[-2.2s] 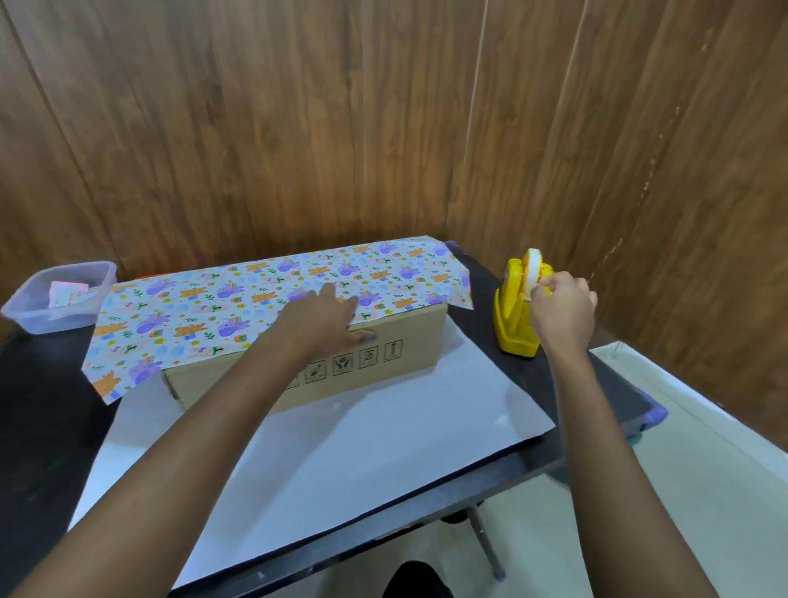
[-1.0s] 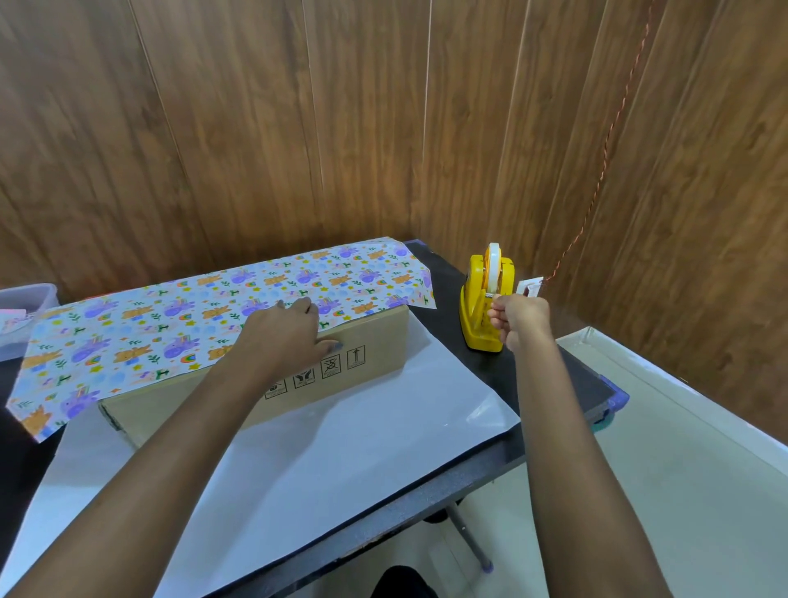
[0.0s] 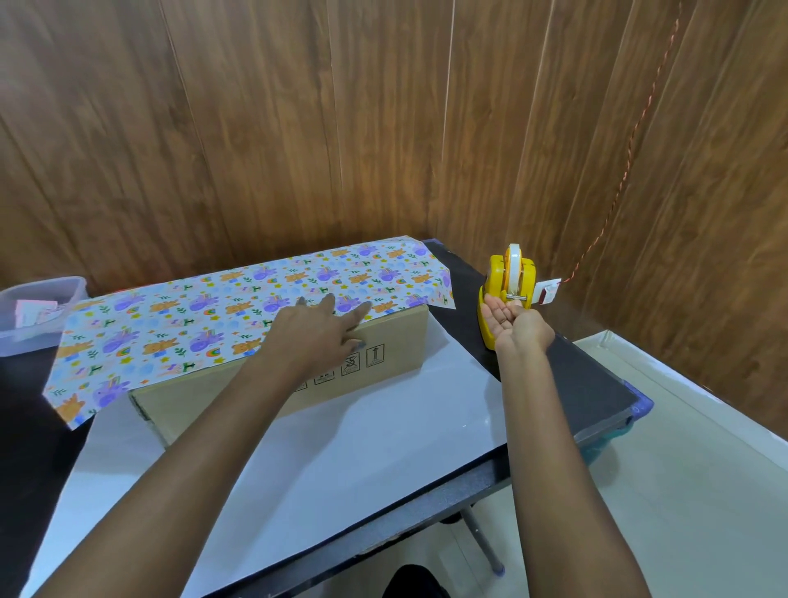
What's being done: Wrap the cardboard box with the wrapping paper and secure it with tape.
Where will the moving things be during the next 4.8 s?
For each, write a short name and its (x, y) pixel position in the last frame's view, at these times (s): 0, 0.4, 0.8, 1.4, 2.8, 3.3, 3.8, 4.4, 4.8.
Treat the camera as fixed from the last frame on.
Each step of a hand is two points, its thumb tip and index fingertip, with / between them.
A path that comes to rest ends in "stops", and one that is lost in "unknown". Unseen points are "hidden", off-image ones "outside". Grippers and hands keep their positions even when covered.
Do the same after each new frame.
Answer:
piece of clear tape: (508, 303) (436, 306) (394, 305) (380, 310) hidden hidden hidden hidden hidden
right hand: (507, 306)/(502, 301) (446, 312)/(440, 313) (398, 309)/(390, 295) (398, 312)/(392, 315) (415, 306)/(426, 304) unknown

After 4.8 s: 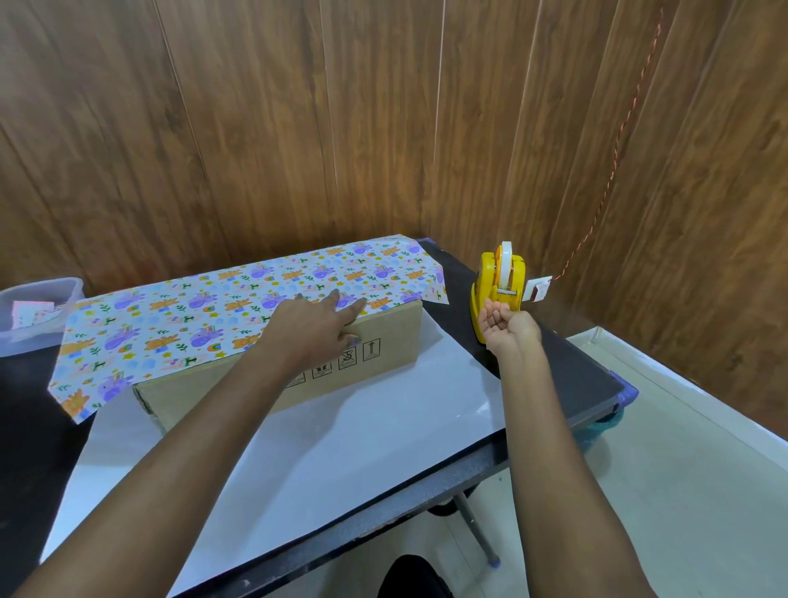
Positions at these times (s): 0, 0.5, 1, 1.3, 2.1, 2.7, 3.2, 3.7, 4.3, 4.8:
cardboard box: (310, 372) (290, 373) (263, 396) (266, 385) (273, 388) (282, 390) (285, 394) (279, 382) (274, 386) (265, 388)
piece of clear tape: (499, 307) (351, 317) (213, 359) (210, 359) (214, 362) (215, 364) (217, 363) (211, 353) (209, 357) (210, 360)
left hand: (363, 331)/(368, 288) (274, 359)/(272, 309) (176, 389)/(189, 344) (170, 402)/(184, 372) (169, 386)/(185, 350) (192, 396)/(206, 372) (196, 392)/(204, 369) (193, 387)/(196, 370) (191, 369)/(201, 342) (188, 387)/(202, 360)
right hand: (496, 308)/(489, 301) (357, 325)/(347, 317) (224, 352)/(224, 363) (240, 348)/(228, 356) (231, 354)/(230, 362) (226, 359)/(224, 367) (229, 362)/(222, 364) (215, 343)/(220, 344) (218, 355)/(221, 350) (232, 355)/(222, 361)

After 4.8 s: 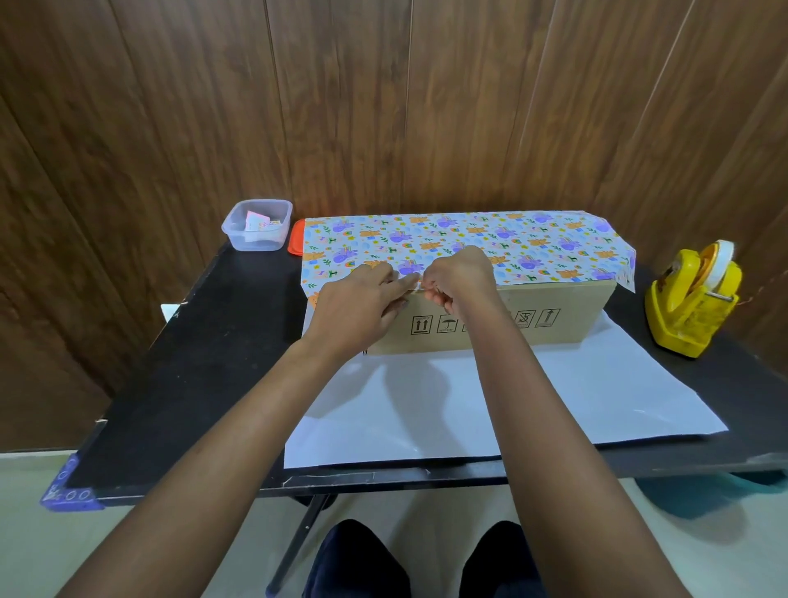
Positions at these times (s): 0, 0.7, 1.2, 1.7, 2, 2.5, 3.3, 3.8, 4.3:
cardboard box: (458, 323) (469, 327) (468, 326) (481, 328) (486, 326) (478, 310) (488, 315) (489, 316) (476, 294)
patterned wrapping paper: (462, 239) (463, 243) (463, 241) (462, 243) (465, 242) (465, 244) (474, 247) (476, 247) (467, 269)
piece of clear tape: (417, 286) (423, 287) (427, 287) (434, 290) (437, 287) hidden hidden hidden hidden
left hand: (401, 303)/(409, 285) (407, 290)/(415, 266) (405, 305)/(411, 292) (401, 319)/(413, 295) (399, 317)/(412, 292) (431, 302)/(440, 264) (430, 339)/(457, 280) (447, 317)/(471, 270) (466, 267)/(444, 277)
right hand: (432, 287)/(429, 289) (437, 284)/(436, 282) (438, 285)/(443, 292) (443, 295)/(461, 289) (446, 297)/(460, 290) (482, 346)/(486, 336) (548, 439)/(528, 452) (558, 454)/(538, 432) (486, 262)/(481, 273)

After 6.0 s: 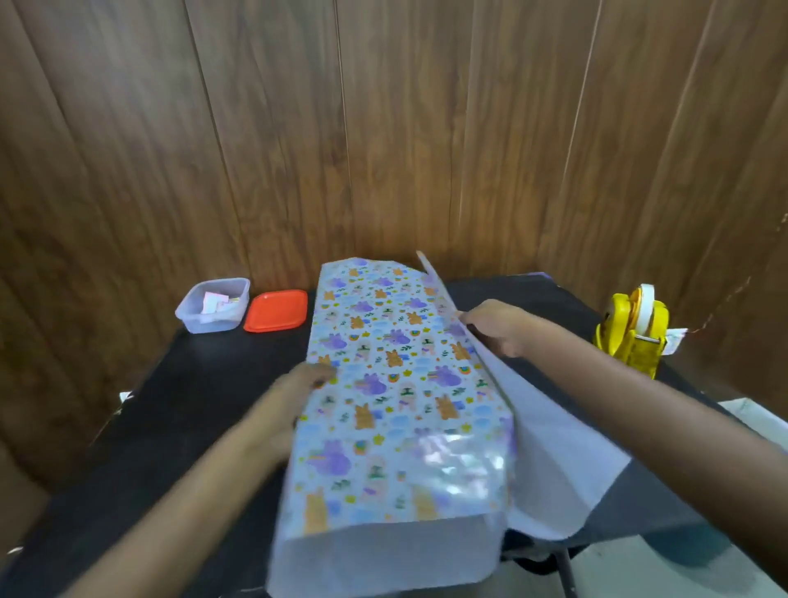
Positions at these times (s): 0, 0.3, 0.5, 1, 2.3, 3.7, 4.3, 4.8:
cardboard box: hidden (425, 389) (396, 379) (385, 393) (385, 393) (385, 393) (399, 391) (395, 394)
patterned wrapping paper: hidden (429, 364) (393, 349) (383, 360) (371, 365) (392, 359) stops

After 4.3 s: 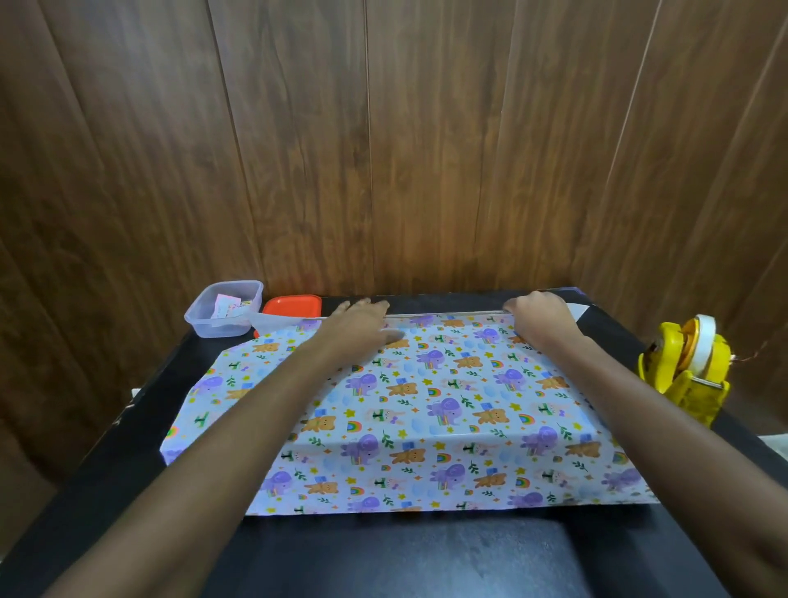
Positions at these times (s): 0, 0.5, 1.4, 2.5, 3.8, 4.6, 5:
cardboard box: (412, 419) (408, 424) (408, 435) (412, 427) (417, 425) (407, 425) (406, 424)
patterned wrapping paper: (412, 382) (411, 387) (408, 395) (416, 391) (418, 393) (397, 401) (397, 401)
left hand: (398, 329)/(387, 303) (378, 325)/(384, 315) (430, 330)/(406, 314) (422, 350)/(400, 313) (442, 354)/(425, 323) (445, 352)/(428, 320) unknown
right hand: (526, 309)/(514, 309) (437, 303)/(431, 315) (433, 283)/(435, 291) (444, 311)/(434, 307) (475, 334)/(477, 312) (702, 372)/(714, 378) unknown

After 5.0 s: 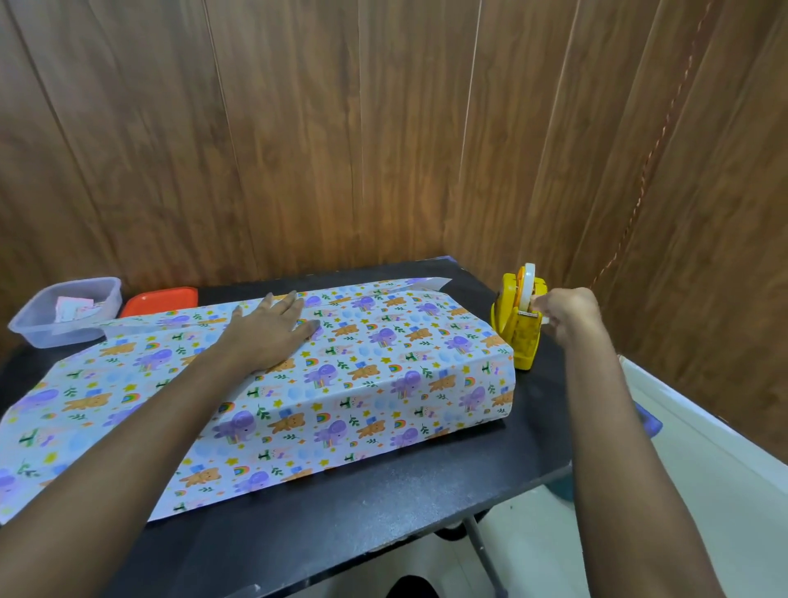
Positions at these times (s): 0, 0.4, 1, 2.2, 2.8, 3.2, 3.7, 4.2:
patterned wrapping paper: (276, 373) (276, 374) (276, 376) (294, 367) (295, 367) (298, 366) (296, 365) (275, 367)
piece of clear tape: hidden (525, 320) (521, 327) (299, 305) (295, 308) (298, 309) hidden hidden

